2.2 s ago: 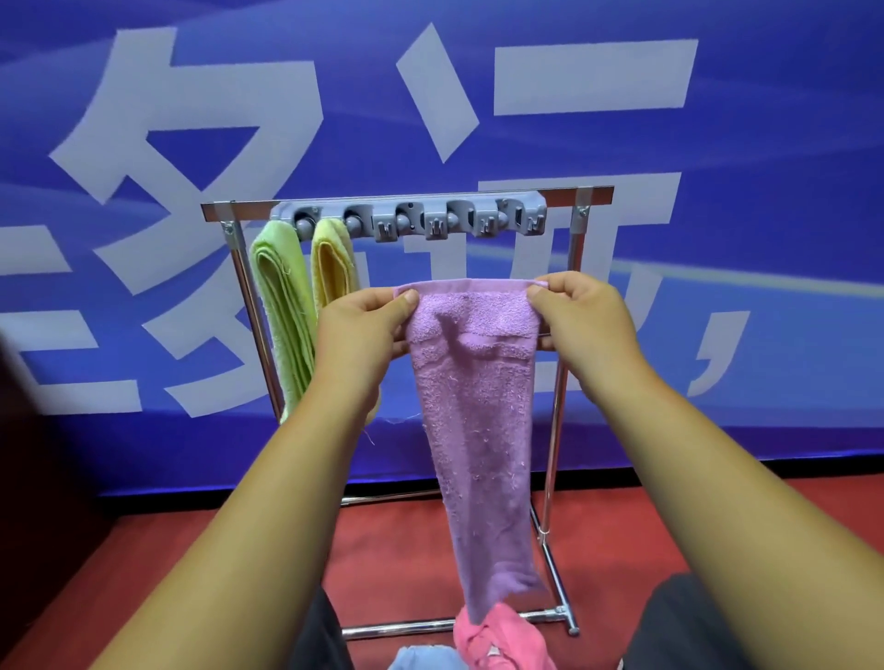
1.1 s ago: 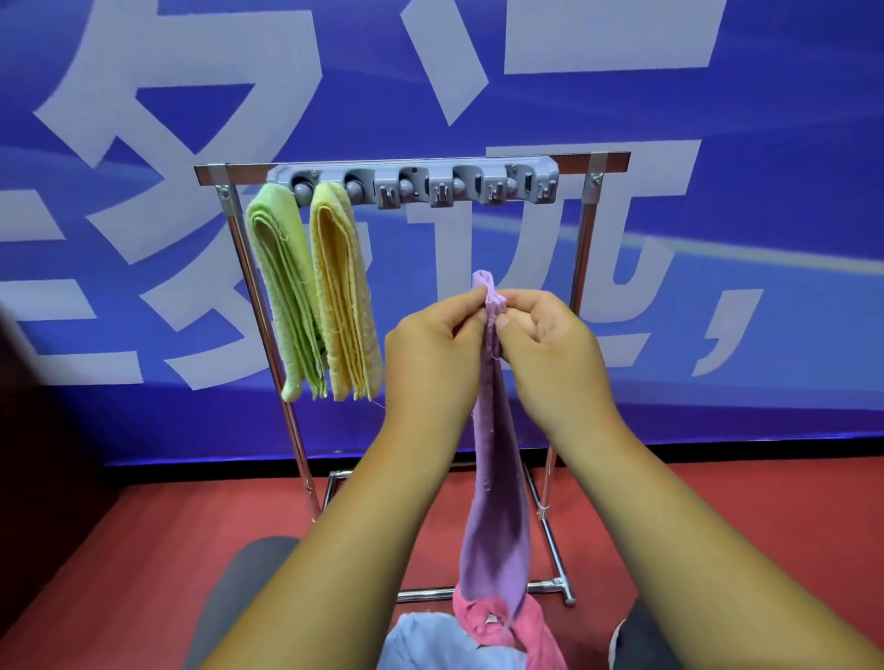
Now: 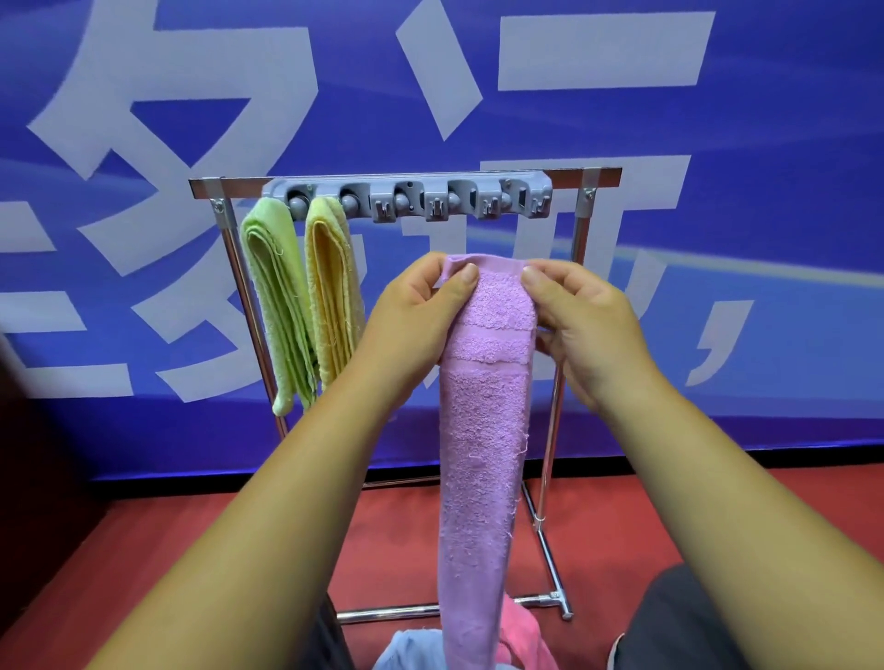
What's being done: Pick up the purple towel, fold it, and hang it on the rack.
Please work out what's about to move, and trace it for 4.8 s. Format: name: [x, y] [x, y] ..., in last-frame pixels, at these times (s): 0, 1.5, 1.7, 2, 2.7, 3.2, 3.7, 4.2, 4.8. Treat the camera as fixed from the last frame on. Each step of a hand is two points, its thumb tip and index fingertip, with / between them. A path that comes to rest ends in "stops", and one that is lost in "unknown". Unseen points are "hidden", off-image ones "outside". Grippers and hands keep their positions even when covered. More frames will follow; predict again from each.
purple towel: [483, 449] [484, 458] [485, 461] [469, 494] [460, 485] [494, 492] [464, 491] [462, 489] [480, 465]
left hand: [471, 270]/[484, 272] [471, 445]/[469, 450] [477, 446]/[464, 460] [462, 439]/[464, 449] [441, 444]/[451, 450] [478, 458]/[486, 450] [464, 445]/[472, 442] [455, 440]/[458, 446] [466, 481]/[469, 482]
right hand: [524, 277]/[515, 273] [518, 381]/[510, 381] [517, 407]/[509, 409] [491, 425]/[480, 436] [472, 441]/[466, 446] [503, 428]/[499, 432] [488, 441]/[481, 429] [474, 446]/[465, 434] [491, 437]/[485, 407]

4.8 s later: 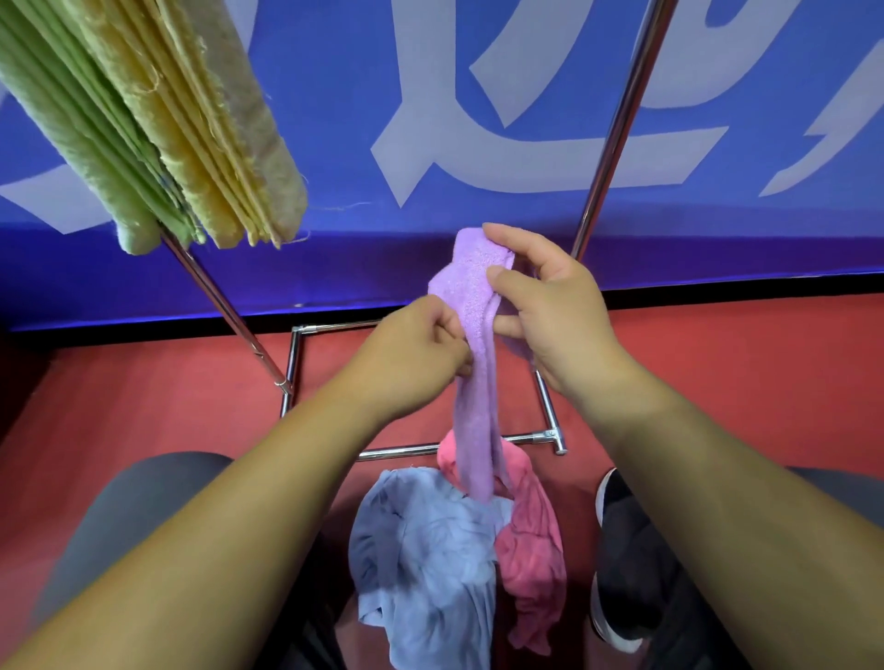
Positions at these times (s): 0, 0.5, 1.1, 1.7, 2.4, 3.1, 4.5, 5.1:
purple towel: [477, 325] [476, 278] [490, 265] [504, 278] [514, 298] [479, 330] outside outside
left hand: [453, 348]/[458, 349] [473, 320]/[474, 316] [446, 323]/[470, 310] [480, 315]/[483, 322] [469, 303]/[468, 294] [435, 343]/[419, 328] outside unknown
right hand: [495, 279]/[487, 230] [505, 270]/[495, 215] [558, 248]/[541, 189] [572, 242]/[565, 183] [621, 251]/[611, 195] [547, 325]/[546, 326] unknown

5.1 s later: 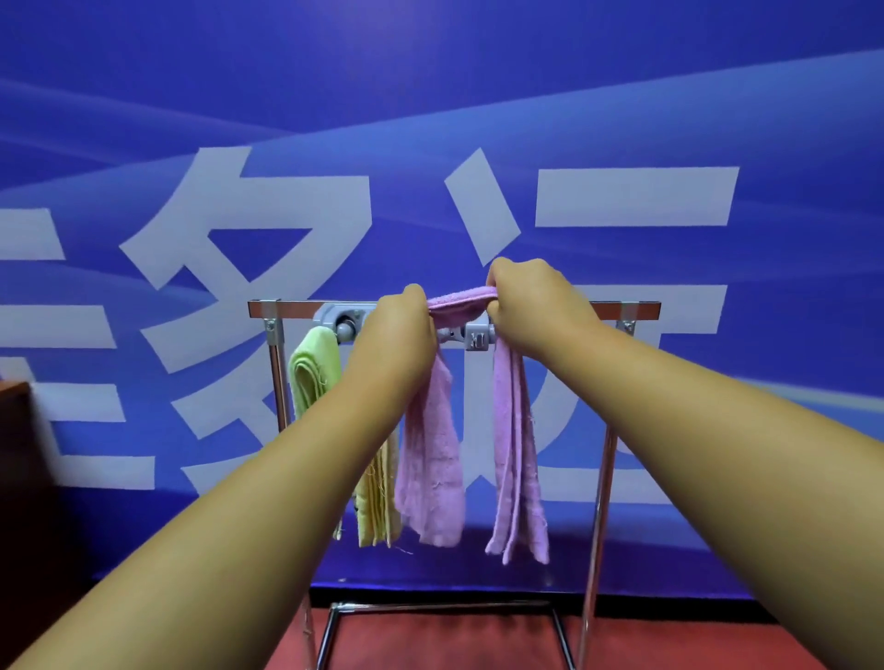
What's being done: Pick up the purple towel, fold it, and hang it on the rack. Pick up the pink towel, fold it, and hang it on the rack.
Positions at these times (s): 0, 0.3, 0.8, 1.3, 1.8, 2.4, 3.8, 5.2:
purple towel: [460, 307] [440, 311] [424, 338] [428, 430] [413, 431] [430, 407] [453, 522] [453, 522]
left hand: [411, 315]/[409, 319] [381, 327]/[390, 313] [394, 367]/[391, 346] [387, 347]/[394, 339] [412, 352]/[404, 361] [413, 491]/[407, 502] outside outside
right hand: [508, 293]/[507, 292] [488, 311]/[487, 310] [451, 346]/[451, 338] [456, 331]/[452, 327] [441, 381]/[445, 373] [467, 483]/[470, 466] [511, 661]/outside outside

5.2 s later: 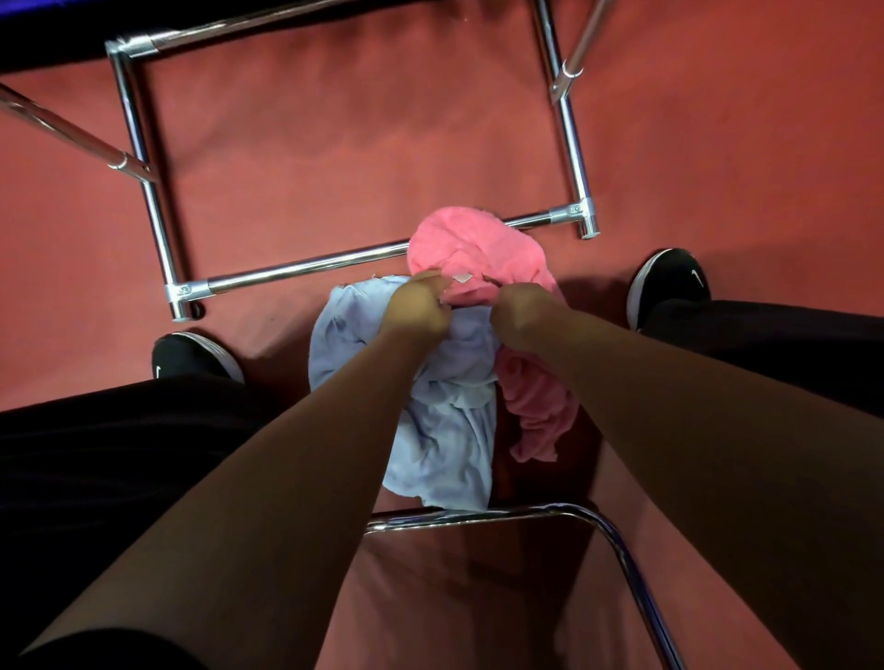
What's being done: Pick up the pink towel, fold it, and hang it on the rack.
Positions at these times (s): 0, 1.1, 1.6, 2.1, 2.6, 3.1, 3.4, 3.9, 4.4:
pink towel: [500, 297] outside hidden hidden hidden hidden hidden hidden hidden
left hand: [440, 305]/[447, 287] [412, 197]/[411, 214] unknown
right hand: [492, 311]/[499, 334] [506, 157]/[487, 154] unknown

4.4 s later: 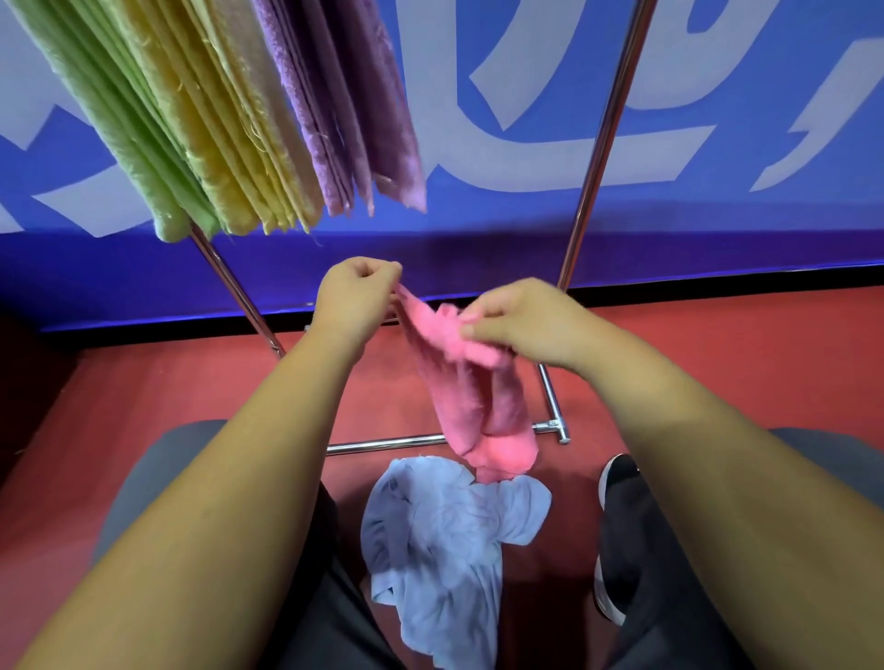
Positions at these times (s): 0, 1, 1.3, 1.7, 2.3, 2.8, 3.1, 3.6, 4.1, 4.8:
pink towel: [477, 387] [472, 382] [471, 385] [476, 381] [482, 355] [475, 351] [475, 350] [473, 358] [460, 260] [466, 272]
left hand: [394, 274]/[398, 283] [461, 315]/[460, 301] [458, 318]/[463, 303] [442, 322]/[454, 314] [427, 304]/[414, 300] [407, 269]/[406, 269] [406, 260]/[405, 265] [400, 267]/[404, 265] outside/[343, 1] outside
right hand: [469, 332]/[464, 332] [474, 314]/[484, 313] [474, 314]/[479, 297] [488, 297]/[494, 294] [532, 266]/[537, 264] [533, 264]/[525, 259] [536, 256]/[533, 254] [540, 257]/[535, 254] outside outside

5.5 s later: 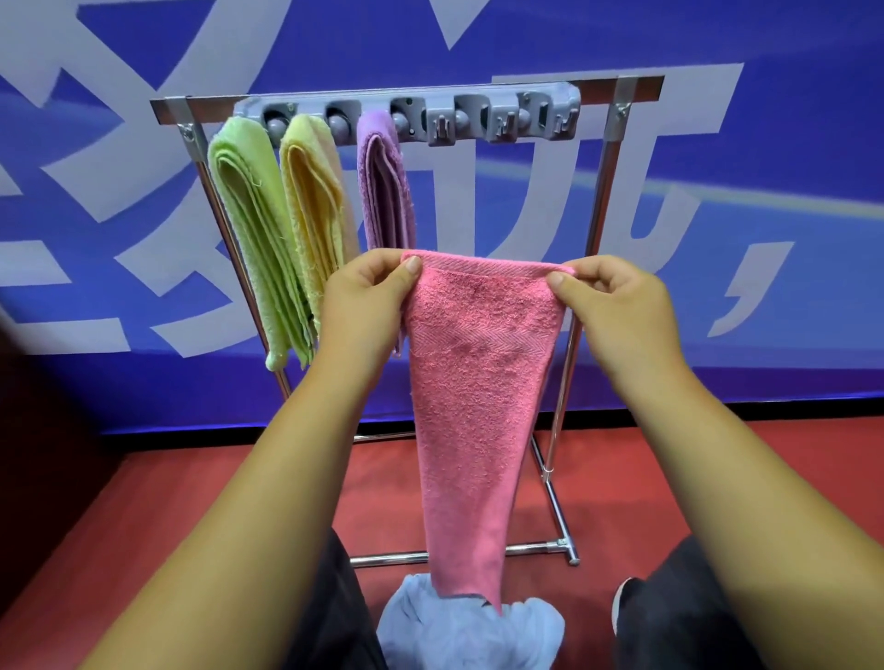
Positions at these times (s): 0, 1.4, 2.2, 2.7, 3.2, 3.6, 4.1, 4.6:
pink towel: [477, 407] [487, 422] [482, 443] [481, 435] [491, 395] [497, 394] [474, 434] [481, 431]
left hand: [413, 266]/[425, 271] [455, 355]/[460, 355] [483, 373]/[492, 364] [490, 370]/[469, 357] [482, 367]/[487, 360] [494, 357]/[492, 355] [449, 356]/[455, 358] [453, 359]/[475, 369]
right hand: [556, 275]/[558, 276] [520, 355]/[518, 351] [496, 376]/[490, 364] [497, 372]/[494, 363] [531, 329]/[519, 321] [539, 322]/[530, 319] [494, 360]/[483, 393] [498, 382]/[494, 380]

